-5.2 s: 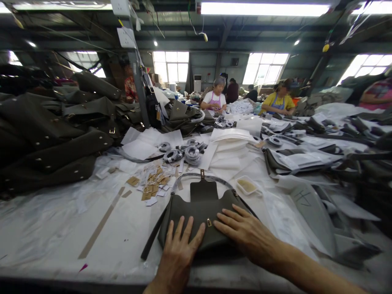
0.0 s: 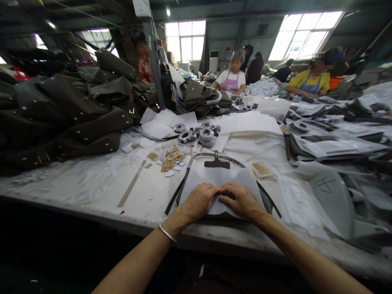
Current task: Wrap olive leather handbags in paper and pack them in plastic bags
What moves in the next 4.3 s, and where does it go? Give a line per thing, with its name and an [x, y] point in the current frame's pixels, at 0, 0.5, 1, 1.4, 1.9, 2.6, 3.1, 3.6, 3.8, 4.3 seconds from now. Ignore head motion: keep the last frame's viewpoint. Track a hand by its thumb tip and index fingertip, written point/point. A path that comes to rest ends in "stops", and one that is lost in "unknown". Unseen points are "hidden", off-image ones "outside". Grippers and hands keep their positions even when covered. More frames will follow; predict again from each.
thin white wrapping paper sheet: [219, 187] [219, 188] [220, 190] [219, 189] [220, 194] [220, 196] [222, 198] [221, 197] stops
left hand: [213, 196]/[220, 193] [217, 202]/[221, 202] [215, 202]/[218, 203] [220, 193]/[218, 193] [217, 185]/[216, 183] [214, 174]/[209, 179] [214, 174]/[208, 180] [212, 175]/[207, 178] [212, 175]/[208, 175] [226, 199]/[227, 188]
right hand: [220, 198]/[218, 194] [218, 200]/[218, 200] [220, 201]/[218, 200] [227, 191]/[222, 192] [220, 181]/[220, 184] [222, 175]/[227, 182] [225, 175]/[231, 180] [223, 175]/[223, 175] [219, 181]/[218, 183] [223, 179]/[218, 180]

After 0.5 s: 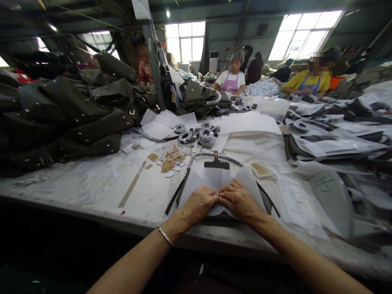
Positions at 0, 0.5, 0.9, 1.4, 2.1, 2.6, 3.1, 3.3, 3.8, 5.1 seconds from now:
thin white wrapping paper sheet: [219, 188] [220, 191] [219, 189] [220, 194] [220, 196] [222, 198] [221, 197] [221, 195] [219, 197] [222, 196]
left hand: [217, 202]/[221, 203] [215, 202]/[218, 203] [220, 193]/[218, 193] [217, 185]/[217, 183] [214, 175]/[209, 179] [214, 174]/[208, 180] [212, 175]/[207, 179] [212, 175]/[208, 175] [226, 200]/[227, 189] [231, 215]/[228, 202]
right hand: [218, 200]/[218, 200] [220, 201]/[218, 200] [227, 191]/[223, 192] [220, 182]/[220, 184] [222, 176]/[227, 182] [225, 175]/[231, 180] [223, 176]/[223, 175] [219, 181]/[218, 183] [223, 179]/[218, 180] [229, 147]/[223, 143]

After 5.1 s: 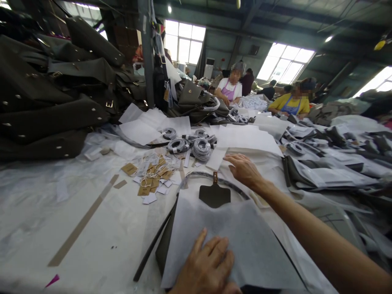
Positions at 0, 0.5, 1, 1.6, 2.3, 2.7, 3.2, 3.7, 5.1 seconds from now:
olive leather handbag: [220, 245] [220, 245] [220, 245] [220, 245] [220, 245] [223, 242] [222, 244] [221, 244] [224, 255]
thin white wrapping paper sheet: [224, 243] [224, 236] [220, 240] [219, 233] [228, 238] [223, 239] [222, 242] [219, 239] [222, 244]
white rectangular foam pad: [217, 158] [216, 156] [210, 209] [208, 234] [267, 197] [277, 203] stops
left hand: [240, 286]/[232, 256] [232, 273]/[231, 254] [231, 265]/[236, 256] [217, 259]/[217, 256] [225, 251]/[219, 250] [222, 228]/[215, 222] [215, 213]/[206, 214] [214, 210]/[206, 213] outside/[233, 260]
right hand: [230, 167]/[222, 160] [221, 156]/[216, 152] [228, 221]/[227, 219] [248, 248]/[223, 232] [276, 208]/[270, 195] [217, 209]/[218, 217] [215, 204]/[217, 215] [217, 198]/[221, 182] [217, 228]/[226, 232]

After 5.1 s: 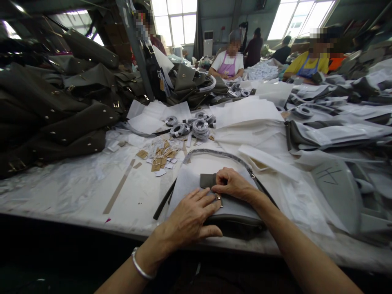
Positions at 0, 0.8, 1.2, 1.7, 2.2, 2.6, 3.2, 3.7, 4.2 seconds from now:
thin white wrapping paper sheet: [211, 193] [210, 193] [217, 198] stops
white rectangular foam pad: [268, 162] [268, 162] [268, 162] [264, 155] [280, 157] [216, 204] [215, 204] [217, 208] [219, 207]
left hand: [222, 231]/[223, 204] [217, 217]/[224, 211] [213, 219]/[227, 210] [219, 221]/[234, 211] [234, 221]/[230, 212] [227, 217]/[230, 210] [212, 211]/[220, 196] [214, 220]/[227, 206] [216, 221]/[225, 209]
right hand: [213, 187]/[221, 188] [217, 203]/[218, 205] [226, 185]/[226, 188] [276, 167]/[271, 160] [300, 168]/[295, 152] [236, 206]/[226, 198] [239, 226]/[227, 198] [253, 214]/[235, 203] [242, 222]/[222, 209]

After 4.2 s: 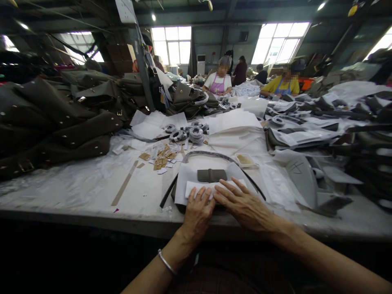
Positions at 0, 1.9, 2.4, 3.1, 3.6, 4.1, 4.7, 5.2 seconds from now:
white rectangular foam pad: [213, 190] [223, 190] [221, 189] [221, 190] [220, 188] [220, 186] [217, 187] [216, 186]
white foam tube: hidden hidden hidden outside [230, 221] [208, 207] [204, 207] [204, 205]
left hand: [211, 204]/[218, 194] [219, 204]/[227, 192] [218, 202]/[224, 193] [219, 203]/[225, 192] [215, 199]/[223, 193] [217, 195]/[226, 192] [222, 207]/[226, 193] [220, 205]/[226, 192]
right hand: [231, 203]/[216, 193] outside unknown

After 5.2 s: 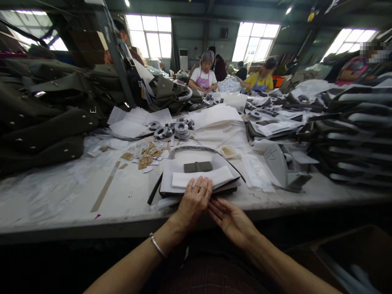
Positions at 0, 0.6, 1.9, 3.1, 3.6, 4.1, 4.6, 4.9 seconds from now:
olive leather handbag: [198, 176] [193, 174] [189, 173] stops
white rectangular foam pad: [202, 178] [195, 176] [191, 174] [190, 178] [189, 176] stops
white foam tube: [191, 198] [183, 195] [169, 187] hidden hidden hidden hidden hidden
left hand: [206, 195]/[212, 182] [201, 188]/[204, 179] [194, 184]/[201, 175] [199, 179]/[201, 178] unknown
right hand: [217, 199]/[217, 198] [211, 201]/[210, 197] [230, 155]/[226, 154] [210, 140]/[209, 139] [208, 144]/[205, 139] [211, 142]/[210, 143] [252, 169]/[250, 168] [249, 168]/[250, 172]

